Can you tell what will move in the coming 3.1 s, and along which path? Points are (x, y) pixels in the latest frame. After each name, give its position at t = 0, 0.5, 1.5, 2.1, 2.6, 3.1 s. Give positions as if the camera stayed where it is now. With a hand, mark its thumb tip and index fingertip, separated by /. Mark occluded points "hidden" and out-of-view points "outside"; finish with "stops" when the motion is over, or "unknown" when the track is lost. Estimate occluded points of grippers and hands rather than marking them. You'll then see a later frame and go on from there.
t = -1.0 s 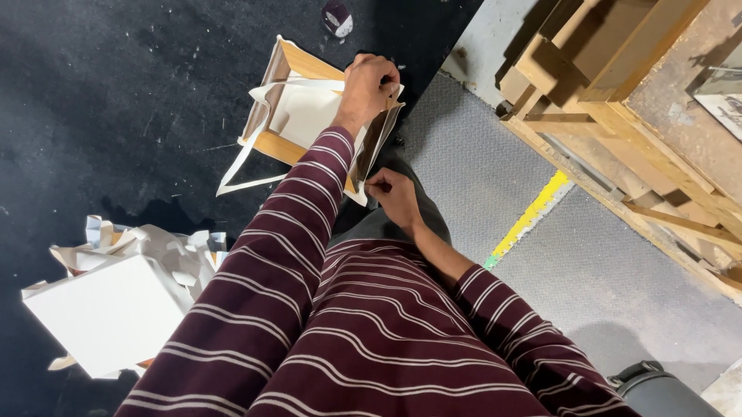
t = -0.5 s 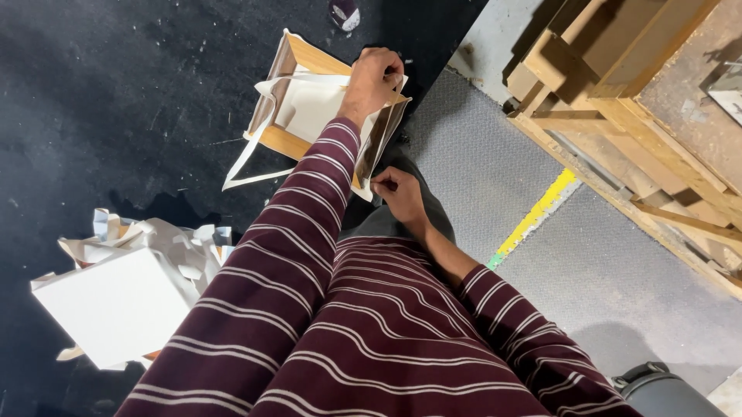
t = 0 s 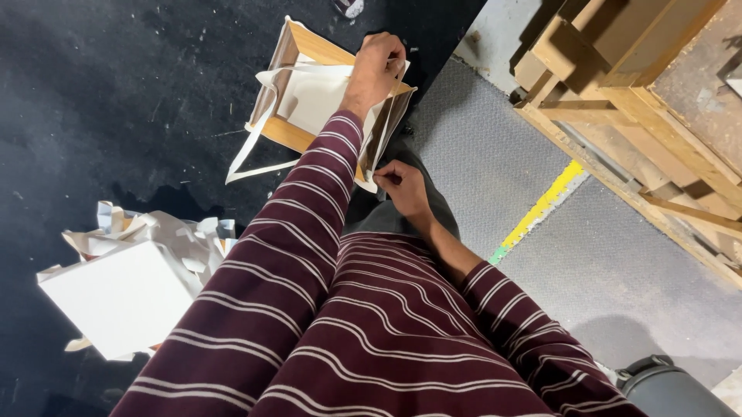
open tan cardboard box with white strips: (327, 101) (326, 100) (326, 98) (320, 106) (327, 121) (328, 123)
left hand: (393, 59)/(400, 65) (399, 63)/(403, 68) (396, 44)/(399, 49) (344, 75)/(332, 48) (385, 96)/(392, 61) (406, 88)/(404, 86)
right hand: (374, 177)/(374, 179) (376, 182)/(375, 183) (370, 180)/(372, 183) (393, 157)/(392, 154) (404, 99)/(406, 93) (407, 102)/(409, 96)

